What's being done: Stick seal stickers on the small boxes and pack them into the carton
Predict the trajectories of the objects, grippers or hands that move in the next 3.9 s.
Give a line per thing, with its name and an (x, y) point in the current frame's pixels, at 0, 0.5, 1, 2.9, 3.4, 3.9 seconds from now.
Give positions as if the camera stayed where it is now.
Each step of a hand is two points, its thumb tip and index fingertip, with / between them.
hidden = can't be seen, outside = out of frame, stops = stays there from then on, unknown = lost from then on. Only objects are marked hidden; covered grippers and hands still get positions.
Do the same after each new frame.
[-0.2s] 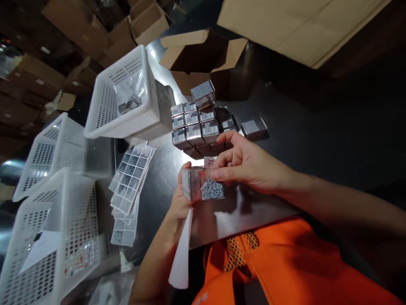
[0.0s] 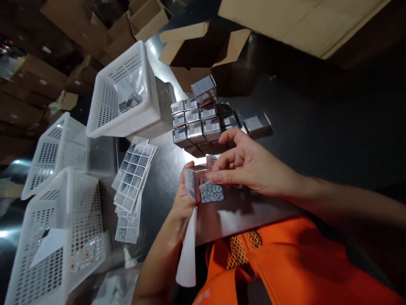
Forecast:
shiny seal sticker: (211, 191) (211, 190) (211, 189) (215, 199) (187, 174) hidden
shiny seal sticker: (211, 161) (211, 160) (212, 160) (220, 166) (209, 162) (199, 159)
right hand: (207, 180)/(220, 144) (206, 181)/(221, 143) (208, 181)/(221, 145) (209, 187)/(212, 154) (200, 210)/(182, 172) (200, 156)/(207, 155)

